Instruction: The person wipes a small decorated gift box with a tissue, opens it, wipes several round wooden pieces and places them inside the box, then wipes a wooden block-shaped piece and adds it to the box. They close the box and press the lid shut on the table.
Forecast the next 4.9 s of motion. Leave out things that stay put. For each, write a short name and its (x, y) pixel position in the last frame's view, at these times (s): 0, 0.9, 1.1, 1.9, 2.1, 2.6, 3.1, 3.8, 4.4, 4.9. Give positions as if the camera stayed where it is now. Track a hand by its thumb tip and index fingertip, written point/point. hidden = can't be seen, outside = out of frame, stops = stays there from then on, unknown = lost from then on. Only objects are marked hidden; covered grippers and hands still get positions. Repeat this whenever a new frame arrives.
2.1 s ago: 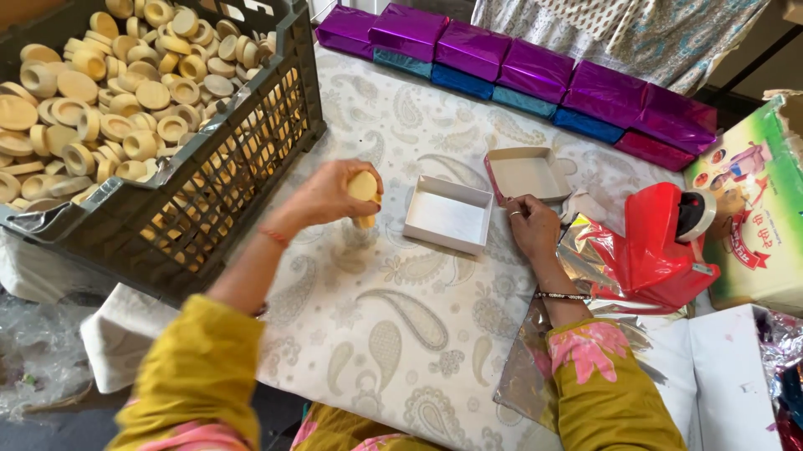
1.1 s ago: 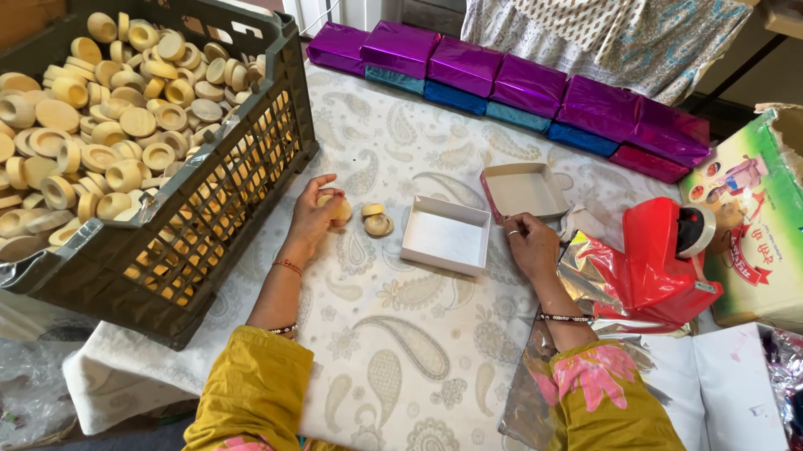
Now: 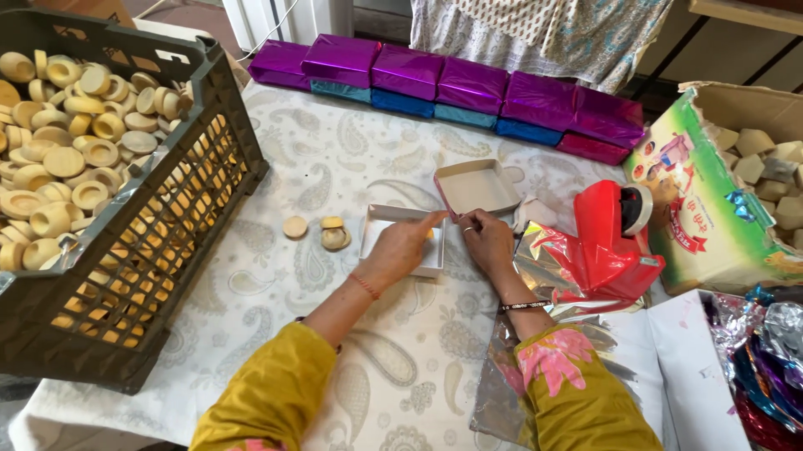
round hollowed wooden piece: (331, 223) (331, 223) (331, 223) (401, 231) stops
round hollowed wooden piece: (333, 238) (333, 238) (333, 238) (333, 238) (333, 238) (331, 238) (330, 237) (387, 229) stops
round hollowed wooden piece: (341, 241) (341, 241) (341, 241) (341, 241) (341, 241) (341, 241) (341, 241) (341, 241) (324, 235) (312, 231)
left hand: (421, 239)/(442, 208) (398, 227)/(402, 207) (341, 214)/(338, 202) (399, 240)/(398, 230) (391, 229)/(392, 227) (381, 224)/(385, 218) (334, 251)/(329, 230) (380, 229)/(381, 225) (357, 213)/(357, 196) (323, 247)/(318, 226)

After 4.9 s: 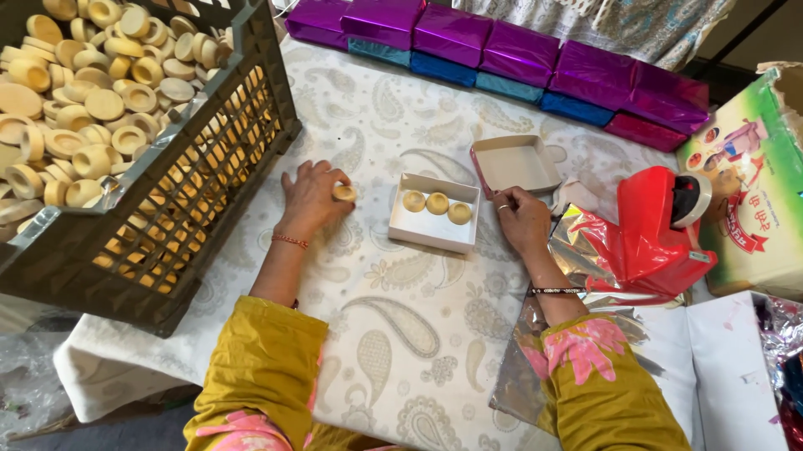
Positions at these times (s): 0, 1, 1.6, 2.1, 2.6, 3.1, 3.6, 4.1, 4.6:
round hollowed wooden piece: (343, 193) hidden (302, 171) stops
left hand: (352, 210)/(349, 189) (356, 170)/(340, 149) (388, 181)/(387, 159) (394, 174)/(391, 158) (398, 179)/(393, 159) (418, 235)/(408, 157) (422, 235)/(408, 152) stops

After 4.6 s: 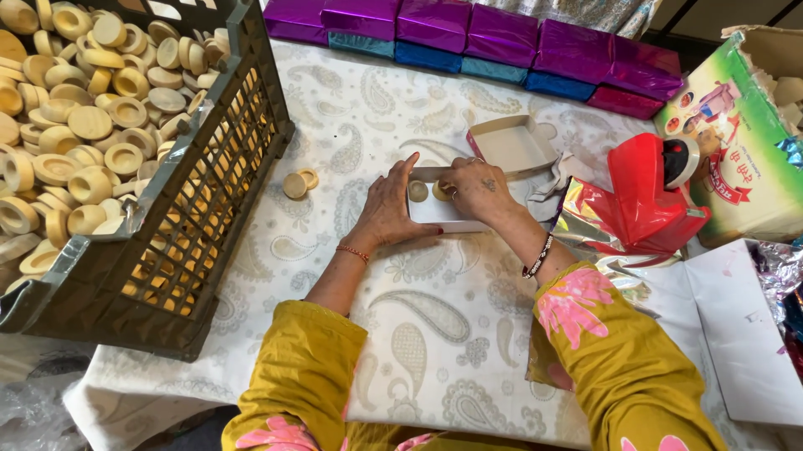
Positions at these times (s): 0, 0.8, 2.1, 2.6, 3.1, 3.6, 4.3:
left hand: (439, 234)/(416, 153) (438, 236)/(416, 153) (439, 235)/(418, 154) (439, 234)/(415, 155) (435, 235)/(412, 154) (433, 238)/(413, 156) (403, 179)/(388, 150)
right hand: (451, 191)/(443, 187) (472, 196)/(469, 189) (447, 196)/(438, 184) (438, 197)/(428, 193) (442, 197)/(431, 189) (452, 196)/(442, 187) (798, 108)/outside

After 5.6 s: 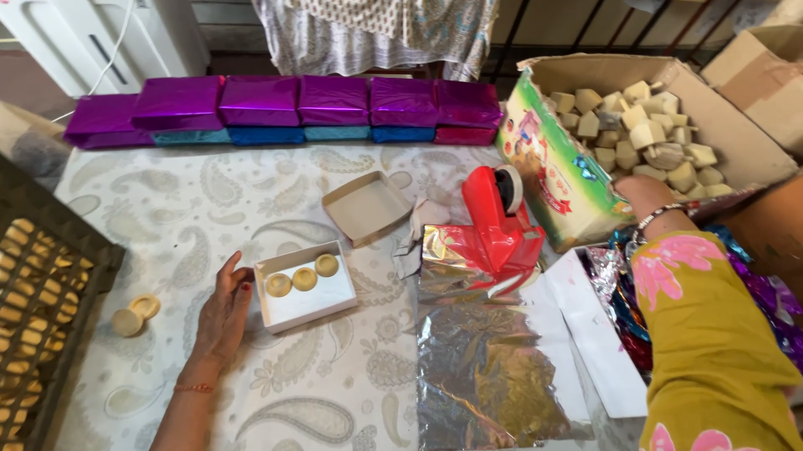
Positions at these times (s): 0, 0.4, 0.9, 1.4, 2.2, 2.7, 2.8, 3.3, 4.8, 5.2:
left hand: (247, 282)/(237, 254) (246, 282)/(236, 253) (244, 279)/(236, 251) (242, 281)/(232, 254) (223, 296)/(212, 282) (234, 291)/(221, 271) (231, 292)/(217, 273) (233, 288)/(222, 268) (232, 284)/(222, 273) (235, 281)/(228, 274)
right hand: (560, 186)/(565, 180) (581, 170)/(589, 170) (609, 174)/(613, 174) (597, 186)/(598, 178) (639, 150)/(665, 119) (627, 178)/(608, 168) (650, 140)/(636, 134) (609, 164)/(614, 149) (692, 105)/(695, 107) (655, 158)/(662, 126)

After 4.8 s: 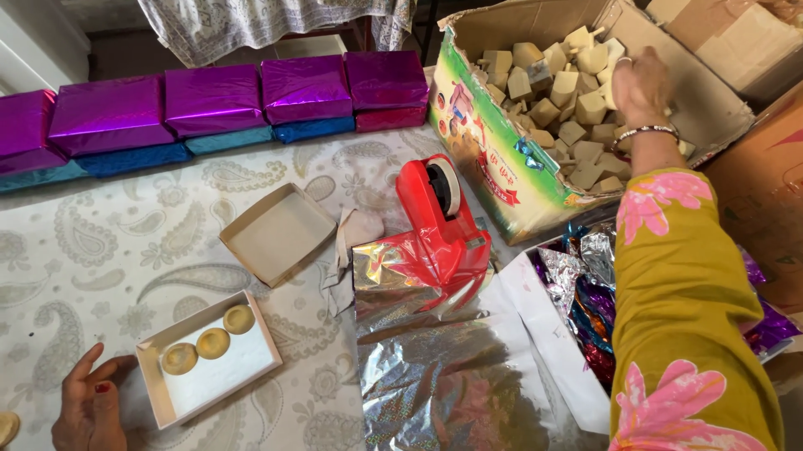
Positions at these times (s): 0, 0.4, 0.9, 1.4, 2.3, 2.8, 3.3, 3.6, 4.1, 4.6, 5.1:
wooden block with stem: hidden hidden hidden hidden hidden hidden (578, 51) (679, 42) hidden hidden hidden
wooden block with stem: hidden hidden hidden hidden hidden hidden (589, 123) (626, 104) hidden hidden hidden
left hand: (107, 377)/(98, 359) (109, 374)/(105, 359) (105, 378)/(101, 360) (105, 374)/(101, 360) (125, 374)/(102, 352) (130, 375)/(108, 350) (131, 373)/(110, 347) (122, 378)/(100, 351) (135, 378)/(114, 350) stops
right hand: (623, 62)/(627, 63) (590, 126)/(594, 86) (575, 135)/(582, 92) (585, 111)/(583, 99) (567, 119)/(545, 105) (570, 105)/(559, 96) (577, 74)/(597, 45) (687, 45)/(689, 33) (574, 113)/(572, 98) (574, 132)/(580, 119) (579, 128)/(580, 124)

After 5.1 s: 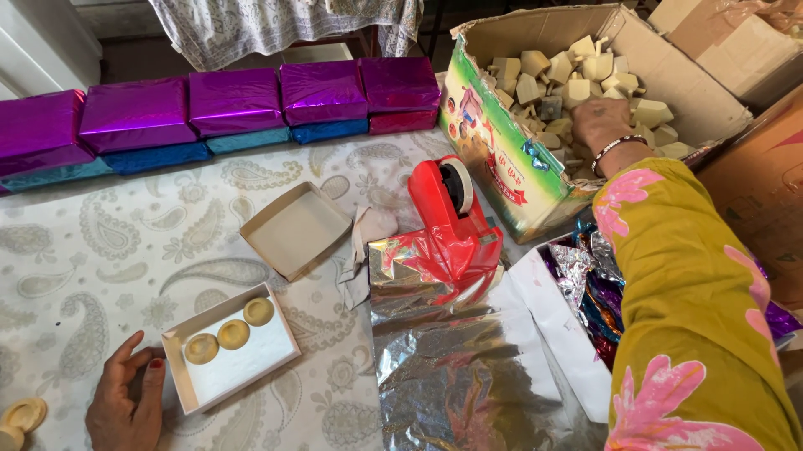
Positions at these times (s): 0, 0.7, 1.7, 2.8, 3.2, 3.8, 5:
white open box tray: (231, 347) (231, 347) (231, 347) (231, 347) (242, 346) (195, 332) (168, 350)
wooden block with stem: hidden hidden hidden hidden (578, 94) (336, 281) (278, 361)
crumpled tissue: (368, 238) (368, 238) (368, 238) (368, 238) (368, 238) (368, 238) (377, 216)
left hand: (158, 362)/(138, 338) (153, 366)/(132, 340) (162, 364)/(143, 338) (161, 365)/(149, 339) (214, 385)/(162, 336) (222, 370)/(121, 345) (287, 373)/(255, 331)
right hand: (584, 127)/(585, 123) (561, 133)/(572, 122) (568, 132)/(559, 127) (577, 123)/(573, 120) (604, 95)/(607, 91) (379, 269)/(381, 254) (366, 248)/(362, 237)

